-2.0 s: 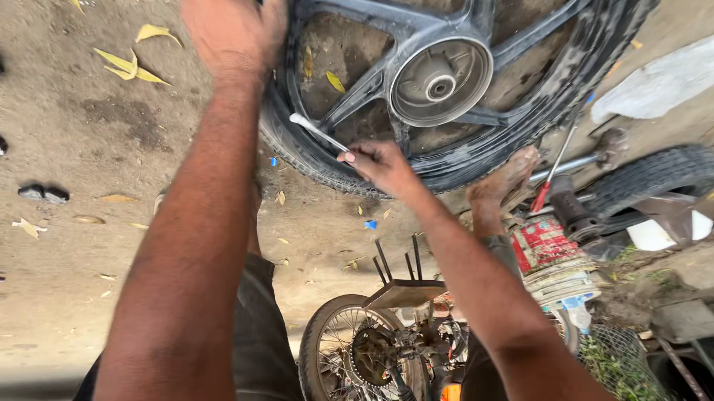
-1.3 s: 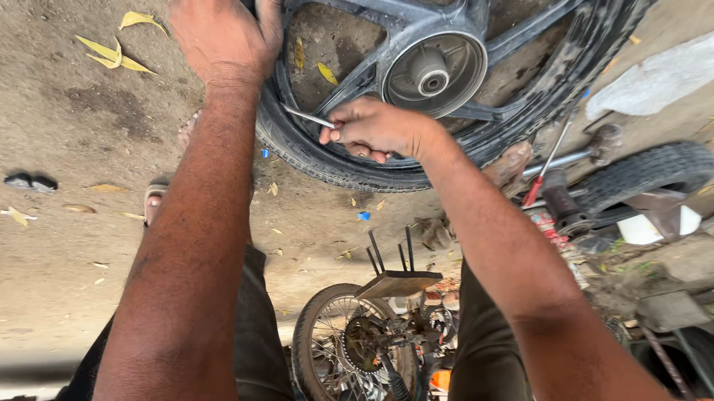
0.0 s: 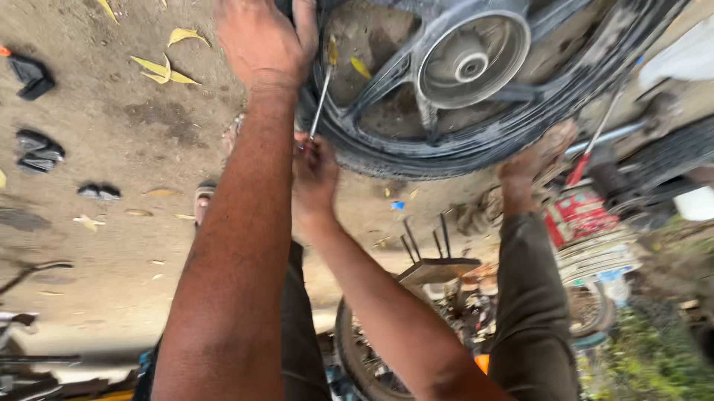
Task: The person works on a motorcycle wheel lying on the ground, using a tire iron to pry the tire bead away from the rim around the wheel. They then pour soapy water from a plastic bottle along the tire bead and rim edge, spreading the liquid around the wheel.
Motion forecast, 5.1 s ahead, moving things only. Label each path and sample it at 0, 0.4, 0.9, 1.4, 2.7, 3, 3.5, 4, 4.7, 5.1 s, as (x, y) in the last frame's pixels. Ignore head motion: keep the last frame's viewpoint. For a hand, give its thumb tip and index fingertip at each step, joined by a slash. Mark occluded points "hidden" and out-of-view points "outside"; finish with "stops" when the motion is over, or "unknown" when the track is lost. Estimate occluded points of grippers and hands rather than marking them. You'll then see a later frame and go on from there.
short tire iron with dark red handle: (317, 116) (358, 114) (314, 154) hidden (411, 139) (425, 141) (404, 25) (353, 132) (366, 118) (355, 143)
right hand: (300, 146)/(297, 140) (373, 124)/(362, 138) (326, 157)/(318, 159) (318, 139)/(307, 145) (398, 158)/(408, 163) (430, 172)/(434, 134) (398, 67)/(417, 28) (372, 145)/(367, 144) (369, 129)/(367, 124) (352, 147)/(345, 152)

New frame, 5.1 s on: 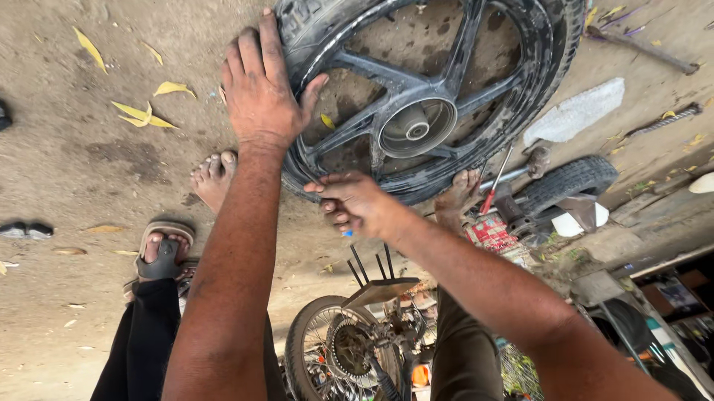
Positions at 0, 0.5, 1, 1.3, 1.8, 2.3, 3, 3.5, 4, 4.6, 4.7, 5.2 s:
short tire iron with dark red handle: (317, 184) (288, 192) (280, 183) (290, 201) (337, 180) (346, 185) (301, 176) (301, 188) (390, 220) (521, 163) stops
left hand: (325, 80)/(260, 13) (320, 82)/(259, 24) (311, 79)/(254, 26) (309, 75)/(252, 20) unknown
right hand: (314, 187)/(307, 191) (277, 198)/(273, 196) (274, 193)/(275, 193) (280, 215)/(288, 213) (336, 180)/(334, 169) (337, 186)/(331, 182) (254, 193)/(255, 191) (283, 206)/(283, 195) (353, 234)/(353, 226) (485, 192)/(497, 185) (478, 195)/(494, 188) (477, 200)/(480, 206)

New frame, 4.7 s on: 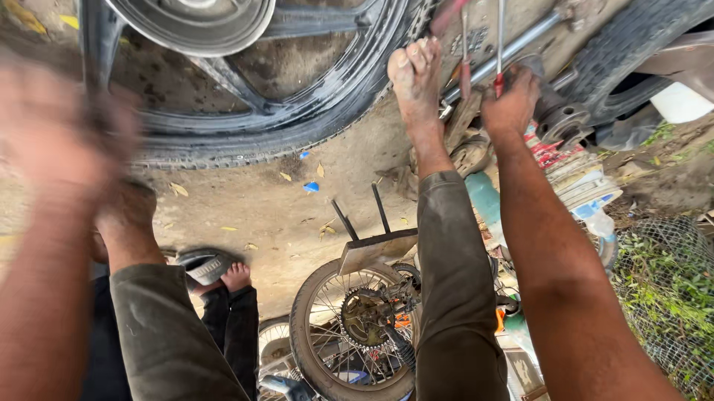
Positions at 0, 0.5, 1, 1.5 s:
long tire iron with bright red handle: (500, 31) (511, 26) (260, 108) (211, 102)
left hand: (139, 98)/(105, 101) (210, 136)/(207, 133) (165, 144)/(159, 123) outside
right hand: (489, 89)/(512, 68) (478, 95)/(485, 104) (342, 147)/(346, 138) (293, 114)/(300, 111)

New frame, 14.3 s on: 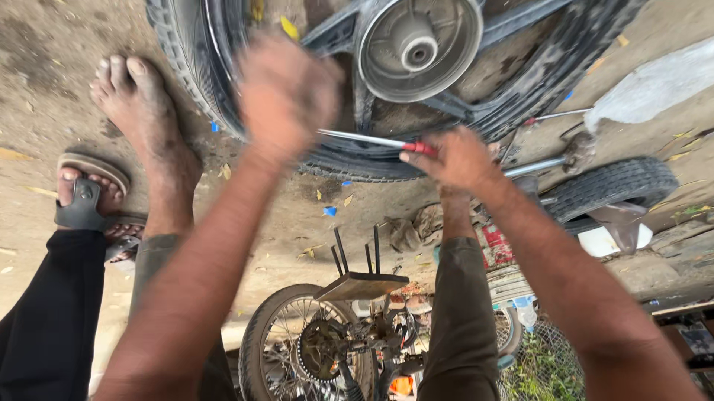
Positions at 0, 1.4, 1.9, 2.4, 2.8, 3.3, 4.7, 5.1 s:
long tire iron with bright red handle: (368, 139) (342, 146) (360, 145) (340, 160) (386, 137) (365, 120) (291, 202) (274, 205)
left hand: (322, 74)/(319, 59) outside unknown
right hand: (404, 161)/(426, 156) (397, 184)/(400, 185) (299, 221)/(303, 211) (343, 231)/(340, 218) (436, 153)/(435, 149) (426, 130)/(417, 118) (280, 272)/(284, 260) (246, 269)/(248, 258)

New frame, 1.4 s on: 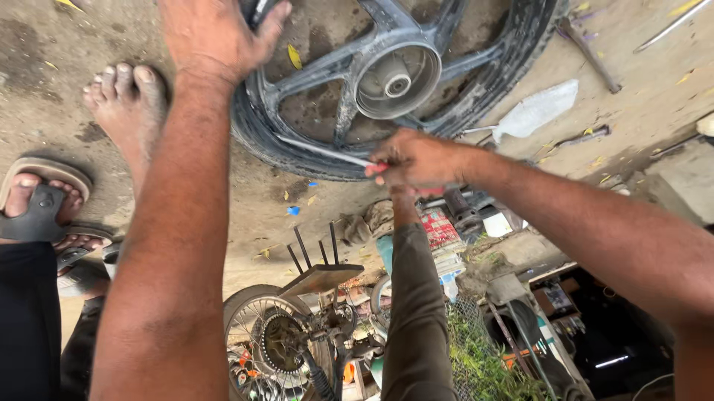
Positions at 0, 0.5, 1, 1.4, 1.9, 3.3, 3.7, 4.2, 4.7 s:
long tire iron with bright red handle: (332, 154) (342, 153) (307, 164) (348, 144) (346, 132) (282, 202) (257, 206) (242, 201) (284, 180)
right hand: (379, 185)/(380, 185) (290, 218)/(291, 210) (312, 228)/(309, 216) (390, 159)/(389, 155) (397, 142)/(386, 132) (278, 263)/(277, 254) (234, 267)/(236, 257) (212, 259)/(214, 250) (301, 223)/(300, 215)

